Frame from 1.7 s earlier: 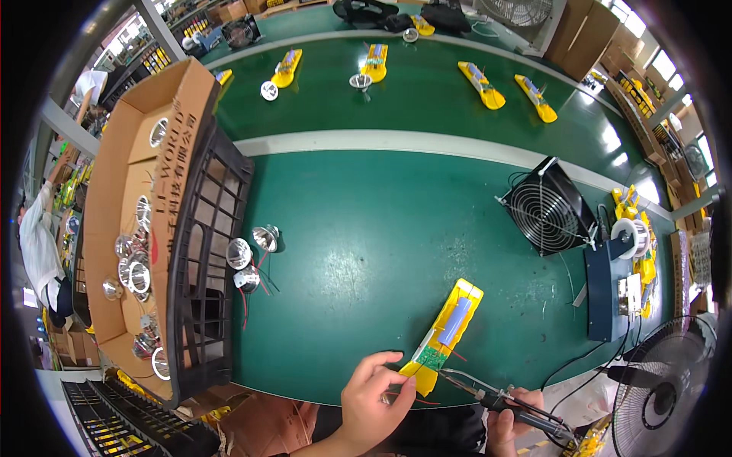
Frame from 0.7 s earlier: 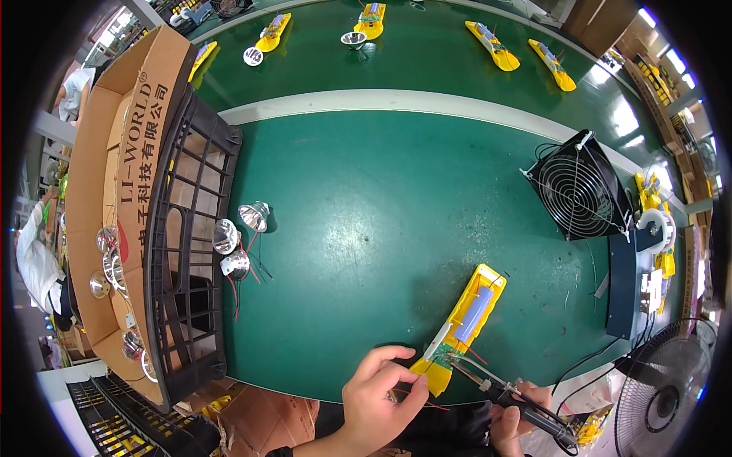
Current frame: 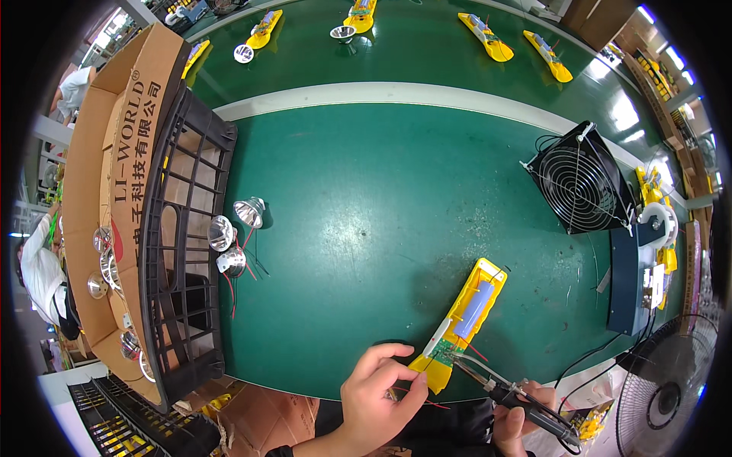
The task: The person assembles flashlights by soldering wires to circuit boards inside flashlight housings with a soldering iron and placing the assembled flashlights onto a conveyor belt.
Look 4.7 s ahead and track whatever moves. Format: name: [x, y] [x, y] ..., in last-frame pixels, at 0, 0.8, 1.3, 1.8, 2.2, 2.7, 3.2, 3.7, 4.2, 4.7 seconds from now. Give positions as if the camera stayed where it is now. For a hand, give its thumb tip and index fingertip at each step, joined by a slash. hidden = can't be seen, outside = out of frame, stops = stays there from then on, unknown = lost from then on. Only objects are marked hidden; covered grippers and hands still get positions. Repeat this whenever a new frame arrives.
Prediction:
soldering iron: [524, 404] [531, 409] [524, 407] [520, 405] [522, 406] [525, 406] [546, 404] hidden hidden hidden
yellow flashlight housing: [461, 323] [461, 325] [463, 323] [463, 323] [464, 321] [462, 326] [460, 294] [406, 35] [401, 20] [401, 20]
yellow flashlight housing: [486, 37] [486, 37] [486, 37] [486, 37] [486, 37] [486, 37] [486, 37] [486, 37] [501, 4] [555, 125]
silver reflector with wires: [395, 394] [406, 393] [414, 392] [413, 392] [413, 391] [410, 393] [407, 247] [395, 114] [384, 44] [384, 44]
left hand: [421, 377]/[416, 377] [422, 388]/[425, 378] [430, 374]/[429, 377] [426, 375]/[423, 378] [431, 374]/[430, 377] [423, 374]/[422, 378] [456, 322]/[435, 303] [422, 41]/[401, 29] [444, 41]/[430, 35] [457, 139]/[452, 115]
right hand: [511, 411]/[525, 394] [529, 419]/[535, 400] [515, 419]/[530, 398] [504, 418]/[522, 398] [510, 418]/[526, 398] [520, 419]/[531, 398] [544, 408]/[547, 394] [555, 390]/[561, 381] [570, 379]/[570, 371] [565, 376]/[561, 367]

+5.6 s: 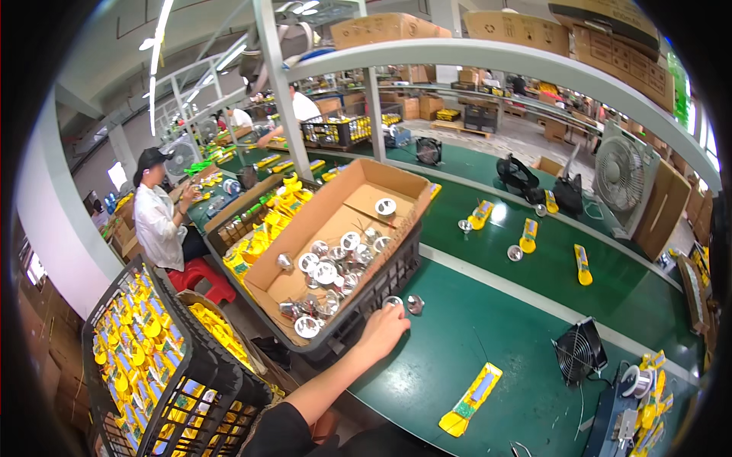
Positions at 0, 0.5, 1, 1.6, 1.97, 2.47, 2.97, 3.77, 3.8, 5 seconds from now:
soldering iron: [517, 451] [511, 452] [505, 453] outside outside stops
silver reflector with wires: [392, 304] [401, 311] [423, 414] [435, 419] [443, 412] [444, 412] [443, 411] [436, 411] [436, 411] [446, 413]
left hand: [404, 329]/[406, 326] [416, 305]/[419, 301] [443, 413]/[441, 411] [443, 430]/[437, 430] [450, 427]/[443, 428] [450, 429]/[444, 427] [450, 428]/[444, 426] [439, 426]/[443, 419] [437, 426]/[442, 419] [453, 431]/[448, 429]

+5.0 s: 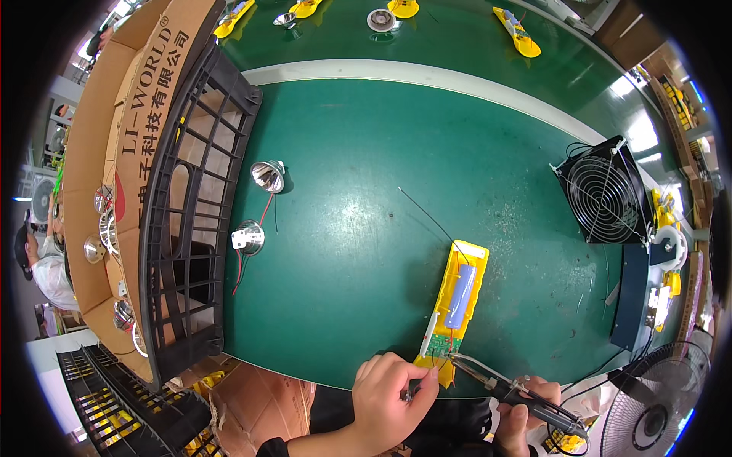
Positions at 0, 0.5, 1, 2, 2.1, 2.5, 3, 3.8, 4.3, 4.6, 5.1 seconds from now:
soldering iron: [524, 399] [523, 399] [527, 402] [520, 410] [522, 414] [523, 411] [537, 408] [550, 360] [556, 364] [560, 367] [566, 371]
yellow flashlight housing: [455, 311] [459, 310] [459, 311] [458, 309] [458, 309] [459, 310] [455, 312] [442, 34] [454, 6] [436, 3] [436, 3]
yellow flashlight housing: [517, 32] [517, 32] [517, 32] [517, 32] [517, 32] [517, 32] [517, 32] [517, 32] [517, 32] [518, 11] [512, 264]
silver reflector with wires: [409, 391] [412, 391] [412, 390] [413, 390] [413, 390] [413, 391] [404, 392] hidden hidden [428, 24] [428, 24]
right hand: [515, 411]/[531, 391] [514, 410]/[530, 391] [524, 412]/[535, 393] [499, 428]/[526, 403] [499, 432]/[527, 406] [501, 431]/[529, 404] [536, 420]/[545, 400] [555, 386]/[559, 376] [562, 365]/[566, 354] [567, 374]/[574, 361] [573, 392]/[573, 382]

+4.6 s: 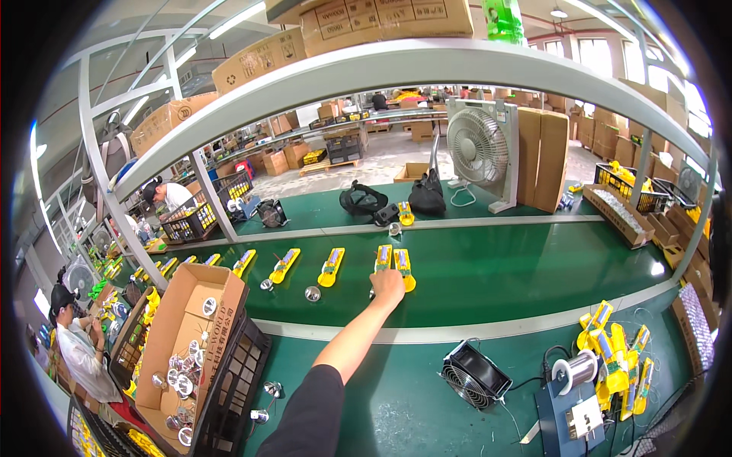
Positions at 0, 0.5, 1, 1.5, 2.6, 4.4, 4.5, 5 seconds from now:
yellow flashlight housing: [404, 270] [388, 426] outside outside outside stops
silver reflector with wires: [273, 390] [273, 390] [273, 390] [273, 390] outside stops
left hand: [396, 277]/[394, 279] [374, 441]/[366, 445] [290, 405]/[280, 402] [285, 399]/[281, 398] outside stops

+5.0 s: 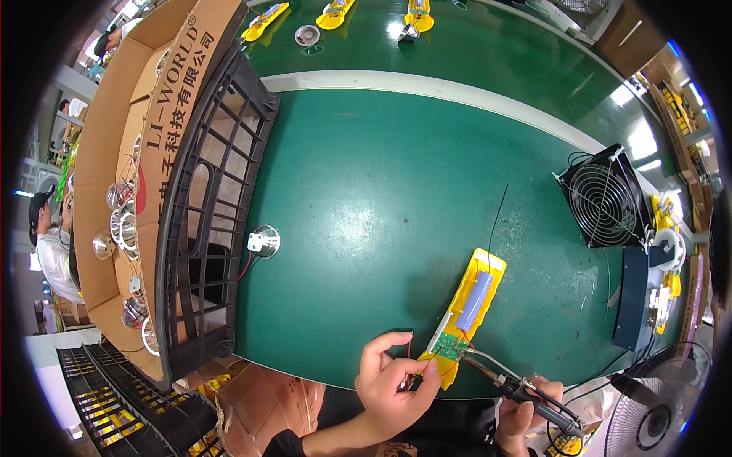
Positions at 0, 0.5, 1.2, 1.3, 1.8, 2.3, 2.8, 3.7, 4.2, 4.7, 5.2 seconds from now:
silver reflector with wires: [408, 383] [408, 382] [411, 381] [406, 382] [409, 383] [394, 389] [410, 392] [418, 394] stops
left hand: [428, 363]/[422, 367] [434, 361]/[422, 366] [434, 363]/[426, 367] [431, 364]/[424, 369] [433, 363]/[424, 367] [415, 371]/[399, 352] [424, 373]/[422, 372] [430, 381]/[428, 380] stops
right hand: [528, 405]/[535, 387] [509, 405]/[529, 390] [514, 407]/[533, 391] [515, 406]/[536, 391] [521, 410]/[538, 392] [527, 417]/[539, 399] [515, 419]/[535, 399] [522, 416]/[535, 397] stops

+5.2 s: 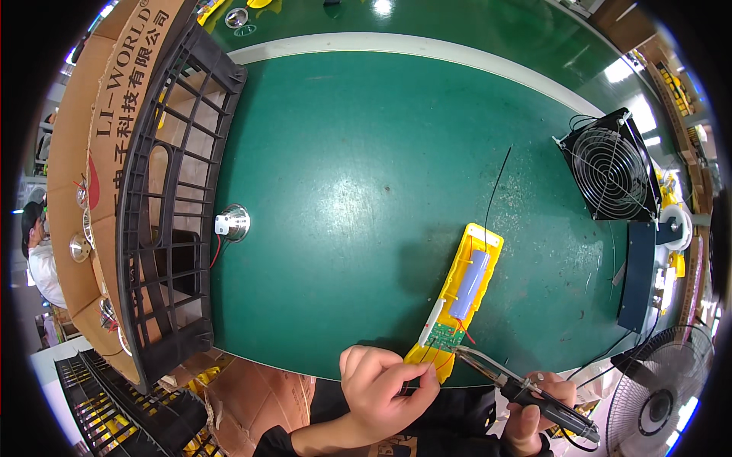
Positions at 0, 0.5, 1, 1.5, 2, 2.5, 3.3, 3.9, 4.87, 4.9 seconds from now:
soldering iron: [531, 395] [531, 399] [547, 402] [598, 434] [596, 402] [585, 362] [563, 319] [559, 320] [568, 331] [569, 332]
yellow flashlight housing: [460, 299] [458, 302] [452, 296] [453, 316] [419, 333] [434, 318] stops
silver reflector with wires: [409, 386] [406, 385] [406, 379] [371, 251] [442, 234] stops
left hand: [424, 368]/[422, 368] [418, 367]/[417, 367] [436, 360]/[418, 338] [436, 298]/[456, 291] [435, 309]/[488, 301] [437, 355]/[444, 346] [438, 347]/[433, 346] stops
right hand: [529, 410]/[540, 389] [532, 412]/[539, 388] [554, 419]/[556, 396] [601, 445]/[604, 431] [601, 416]/[601, 392] [591, 379]/[592, 352] [561, 328]/[561, 310] [557, 328]/[558, 310] [580, 340]/[580, 317] [580, 340]/[580, 319]

